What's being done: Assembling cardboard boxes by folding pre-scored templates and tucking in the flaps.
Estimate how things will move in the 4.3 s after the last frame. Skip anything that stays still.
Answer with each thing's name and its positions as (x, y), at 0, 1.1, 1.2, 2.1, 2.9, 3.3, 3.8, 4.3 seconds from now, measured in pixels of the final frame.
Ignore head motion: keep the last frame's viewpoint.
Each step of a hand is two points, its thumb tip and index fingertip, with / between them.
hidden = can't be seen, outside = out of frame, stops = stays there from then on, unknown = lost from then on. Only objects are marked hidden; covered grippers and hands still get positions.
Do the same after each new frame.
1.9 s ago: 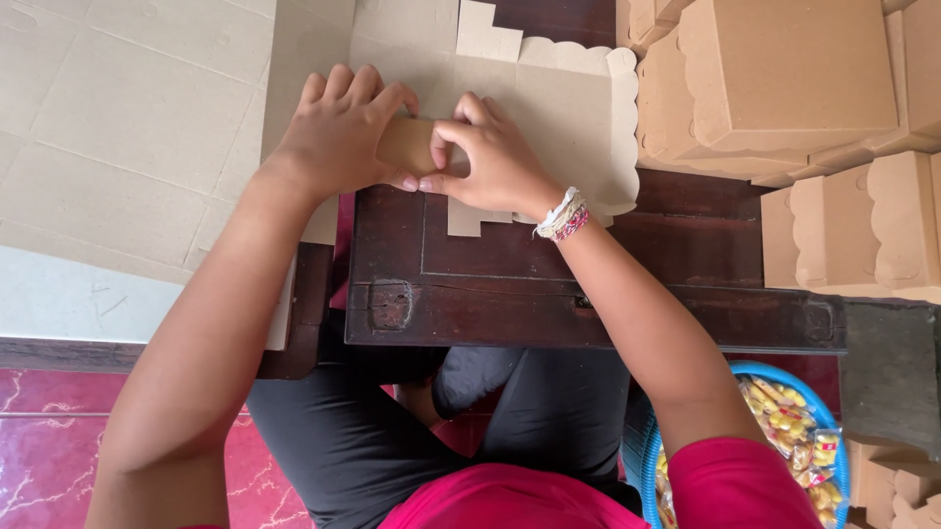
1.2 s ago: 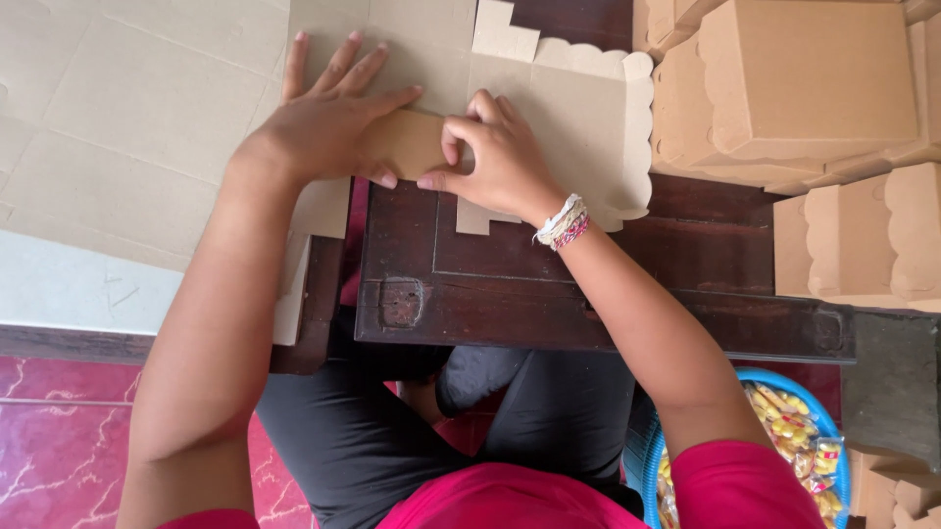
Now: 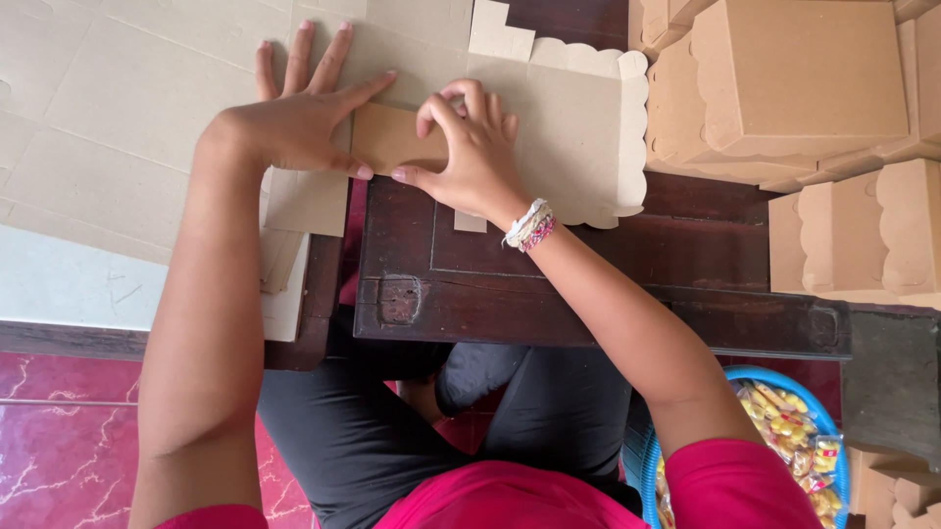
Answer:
scalloped cardboard box template: (459, 73) (458, 76) (458, 76) (453, 76) (460, 71) (466, 64) (382, 65) (302, 178)
left hand: (369, 176)/(391, 76) (366, 174)/(391, 75) (366, 174)/(389, 76) (380, 181)/(392, 77) (388, 170)/(386, 73) (356, 90)/(392, 101) (143, 2)/outside outside
right hand: (392, 176)/(427, 138) (422, 181)/(439, 99) (421, 183)/(437, 105) (442, 137)/(454, 104) (445, 135)/(453, 103) (519, 56)/(506, 56) (605, 14)/(587, 16) (505, 113)/(465, 72)

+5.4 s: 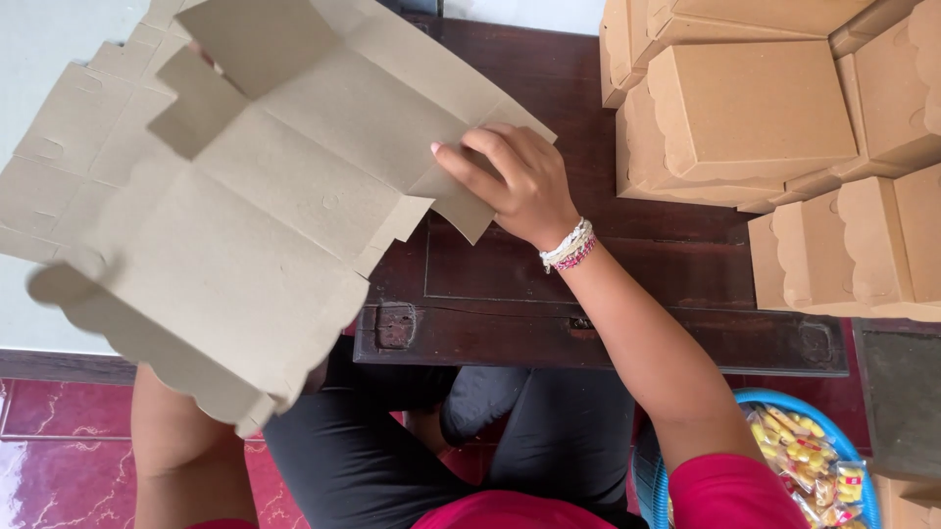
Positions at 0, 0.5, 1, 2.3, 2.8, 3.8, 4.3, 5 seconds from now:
scalloped cardboard box template: (301, 184) (296, 121) (327, 124) (369, 113) (370, 104) (364, 99) (367, 92) (368, 101)
left hand: (141, 103)/(156, 79) (120, 62)/(150, 37) (34, 65)/outside (411, 221)/(418, 174) (413, 173)/(416, 137) (400, 161)/(397, 149) (430, 178)/(388, 148) (425, 167)/(390, 140)
right hand: (467, 160)/(434, 150) (494, 127)/(464, 117) (491, 152)/(456, 151) (486, 214)/(467, 186) (481, 170)/(472, 135) (483, 157)/(485, 123) (481, 157)/(481, 117) (484, 169)/(472, 104)

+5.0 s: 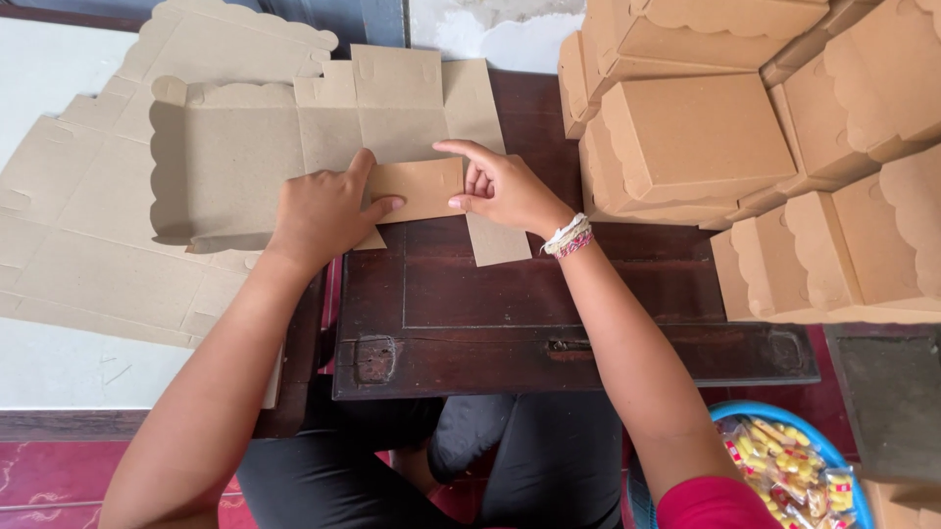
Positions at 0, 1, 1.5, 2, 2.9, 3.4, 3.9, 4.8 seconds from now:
left hand: (397, 204)/(362, 179) (394, 207)/(374, 166) (392, 206)/(374, 164) (400, 202)/(371, 161) (388, 203)/(377, 164) (384, 197)/(378, 161) (380, 191)/(373, 156) (380, 193)/(372, 155)
right hand: (455, 203)/(439, 143) (444, 213)/(445, 148) (441, 213)/(445, 144) (428, 212)/(436, 132) (403, 212)/(421, 137) (384, 219)/(405, 142) (379, 212)/(383, 148) (373, 214)/(381, 144)

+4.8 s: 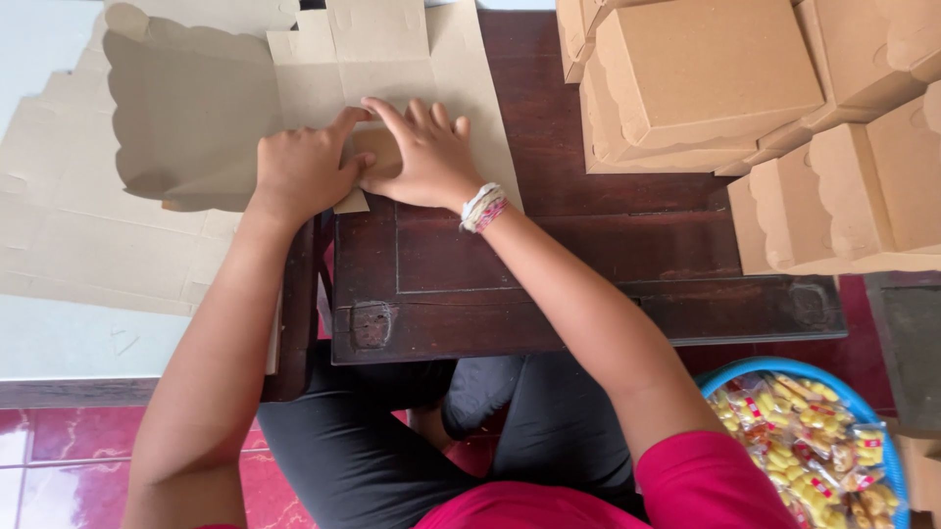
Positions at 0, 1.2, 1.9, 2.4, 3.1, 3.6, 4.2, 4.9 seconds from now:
scalloped cardboard box template: (313, 97) (312, 100) (307, 99) (300, 104) stops
left hand: (370, 156)/(358, 116) (365, 157)/(360, 124) (364, 157)/(349, 127) (334, 140)/(323, 145) stops
right hand: (361, 179)/(364, 103) (392, 184)/(409, 79) (431, 158)/(450, 68) (530, 120)/(477, 102) (499, 216)/(449, 169) (487, 131)/(469, 151) (456, 160)/(466, 133) (461, 164)/(470, 135)

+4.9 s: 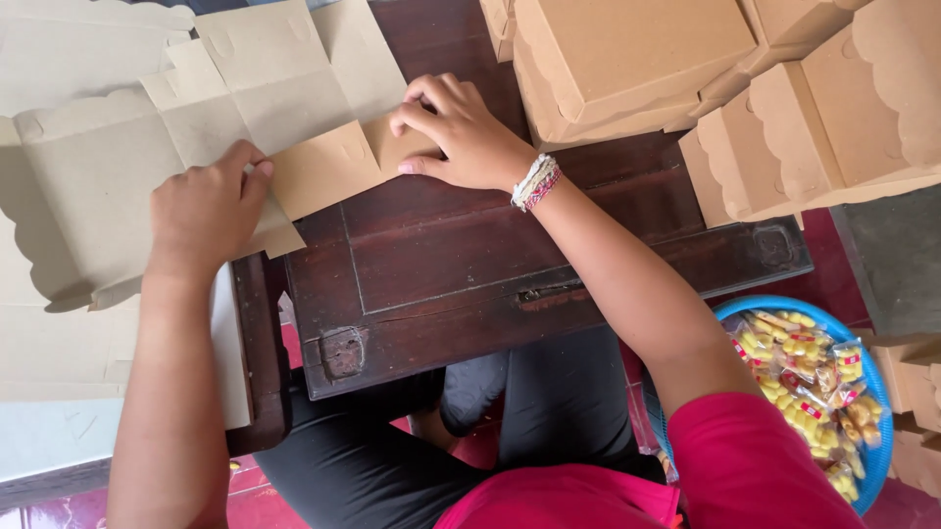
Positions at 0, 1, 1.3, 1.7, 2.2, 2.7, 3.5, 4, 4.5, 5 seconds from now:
scalloped cardboard box template: (209, 135) (276, 151) (299, 170) (300, 185) (295, 189) (295, 189) (295, 192) (295, 190) (304, 189) (305, 188)
left hand: (259, 169)/(249, 175) (335, 207)/(327, 185) (361, 226)/(352, 208) (417, 251)/(424, 190) (407, 244)/(419, 186) (385, 246)/(448, 220) stops
right hand: (402, 166)/(405, 135) (444, 189)/(438, 165) (481, 226)/(473, 196) (483, 226)/(477, 190) (485, 207)/(479, 192) (478, 230)/(467, 187) (479, 244)/(474, 195) (465, 255)/(451, 210) (450, 250)/(446, 200) (447, 239)/(428, 215)

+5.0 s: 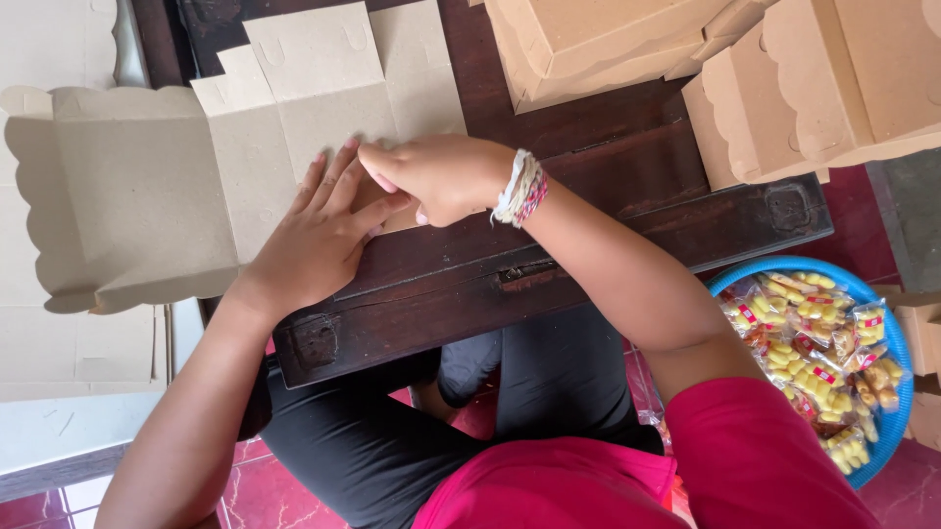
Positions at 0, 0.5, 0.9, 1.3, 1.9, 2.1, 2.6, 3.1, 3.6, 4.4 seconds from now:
scalloped cardboard box template: (256, 166) (254, 167) (254, 168) (255, 170) (234, 175) (168, 228) (124, 238) (213, 272) (270, 289) (335, 220)
left hand: (355, 226)/(415, 195) (357, 228)/(420, 193) (362, 224)/(419, 192) (359, 225)/(420, 192) (298, 241)/(319, 239) (206, 325)/(180, 349) outside outside (267, 437)/(257, 442) (270, 393)/(267, 380)
right hand: (422, 212)/(397, 188) (452, 231)/(402, 163) (486, 220)/(447, 153) (497, 216)/(465, 152) (354, 140)/(365, 123) (355, 107)/(375, 102) (343, 214)/(254, 212) (305, 349)/(254, 397) (329, 434)/(271, 448) (346, 340)/(337, 347)

